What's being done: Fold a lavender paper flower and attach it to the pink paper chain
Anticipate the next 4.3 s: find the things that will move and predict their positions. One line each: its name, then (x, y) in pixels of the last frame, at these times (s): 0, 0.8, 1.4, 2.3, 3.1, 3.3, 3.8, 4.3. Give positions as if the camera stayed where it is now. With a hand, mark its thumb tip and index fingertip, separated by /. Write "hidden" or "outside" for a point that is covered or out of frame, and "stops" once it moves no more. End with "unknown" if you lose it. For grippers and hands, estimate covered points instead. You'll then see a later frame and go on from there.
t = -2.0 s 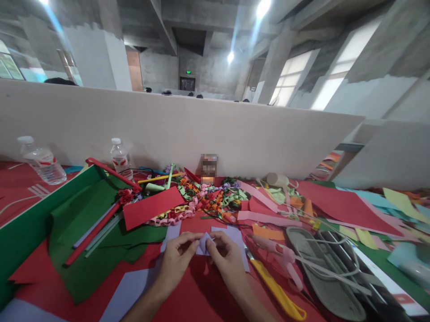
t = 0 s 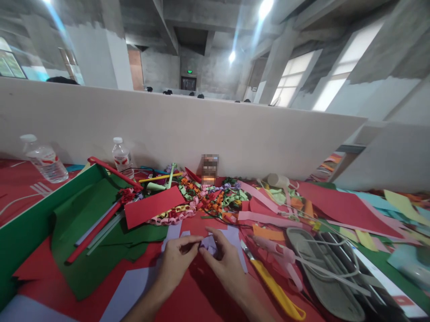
left hand: (198, 243)/(204, 238) (201, 243)/(205, 237) (202, 245)/(203, 234) (202, 241)/(202, 234) (199, 238)/(194, 231) (200, 240)/(195, 233) (202, 245)/(198, 233) (202, 242)/(201, 234)
right hand: (203, 247)/(204, 229) (207, 243)/(207, 228) (207, 246)/(207, 230) (209, 249)/(207, 234) (205, 240)/(204, 243) (205, 240)/(206, 247) (203, 241)/(203, 247) (205, 241)/(207, 250)

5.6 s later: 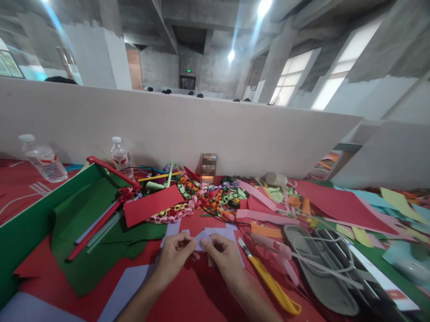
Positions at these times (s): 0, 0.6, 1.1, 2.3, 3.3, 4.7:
left hand: (200, 240)/(198, 249) (199, 245)/(200, 231) (196, 245)/(200, 238) (195, 241)/(198, 241) (200, 242)/(201, 244) (195, 236)/(193, 226)
right hand: (202, 238)/(202, 250) (203, 238)/(203, 247) (204, 238)/(201, 245) (201, 240)/(202, 247) (201, 240)/(211, 253) (203, 238)/(206, 231)

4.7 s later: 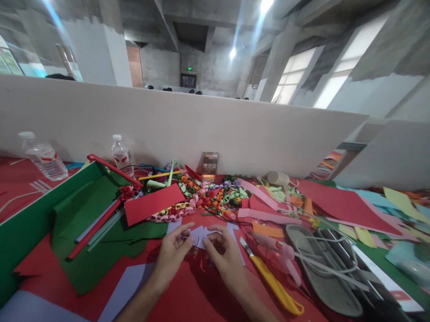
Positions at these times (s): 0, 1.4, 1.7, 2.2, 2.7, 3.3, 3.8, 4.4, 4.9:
left hand: (197, 235)/(195, 225) (199, 237)/(201, 244) (202, 241)/(202, 245) (203, 243)/(200, 243) (201, 240)/(199, 244) (199, 238)/(200, 242) (199, 240)/(199, 235) (201, 239)/(202, 238) (202, 241)/(203, 246)
right hand: (205, 238)/(208, 231) (204, 245)/(199, 245) (204, 239)/(204, 246) (203, 240)/(204, 247) (202, 240)/(204, 243) (201, 240)/(199, 249) (204, 238)/(203, 243) (204, 240)/(204, 238) (207, 243)/(201, 243)

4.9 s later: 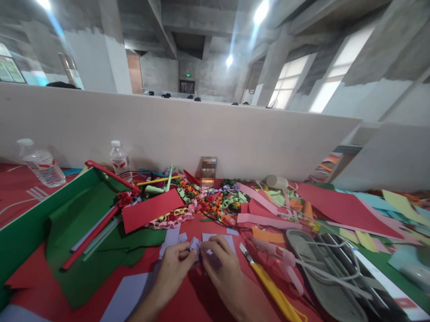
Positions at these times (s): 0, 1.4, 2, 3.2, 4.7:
left hand: (201, 248)/(202, 253) (198, 246)/(200, 251) (199, 245)/(201, 242) (202, 248)/(200, 251) (196, 244)/(192, 243)
right hand: (206, 249)/(200, 249) (200, 246)/(201, 255) (207, 251)/(198, 247) (201, 245)/(201, 253) (211, 240)/(207, 239)

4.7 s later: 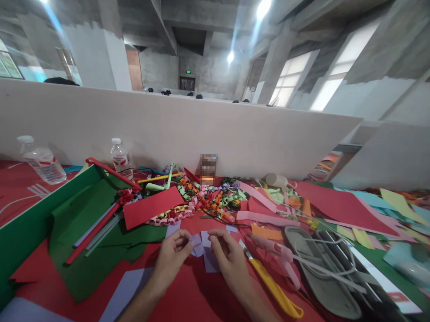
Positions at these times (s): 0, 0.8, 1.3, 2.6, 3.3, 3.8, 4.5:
left hand: (196, 241)/(192, 240) (194, 239)/(192, 233) (195, 239)/(192, 232) (195, 240)/(196, 237) (197, 242)/(193, 234) (199, 246)/(194, 234) (203, 251)/(201, 248)
right hand: (211, 237)/(207, 236) (204, 246)/(199, 241) (205, 248)/(199, 243) (205, 247)/(200, 247) (208, 238)/(205, 236) (199, 245)/(203, 252) (202, 243)/(203, 252)

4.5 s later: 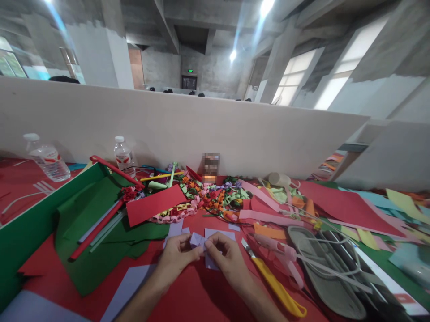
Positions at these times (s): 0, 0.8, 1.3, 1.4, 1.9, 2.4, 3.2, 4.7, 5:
left hand: (206, 248)/(204, 246) (206, 247)/(206, 252) (207, 247)/(204, 254) (205, 244)/(206, 250) (202, 241)/(201, 253) (203, 246)/(203, 251) (200, 241)/(199, 252) (200, 237)/(201, 239) (202, 241)/(205, 240)
right hand: (205, 240)/(206, 250) (205, 245)/(203, 244) (209, 247)/(201, 247) (210, 249)/(200, 247) (204, 241)/(202, 241) (204, 241)/(203, 250) (203, 242)/(209, 254) (205, 242)/(207, 242) (205, 241)/(204, 245)

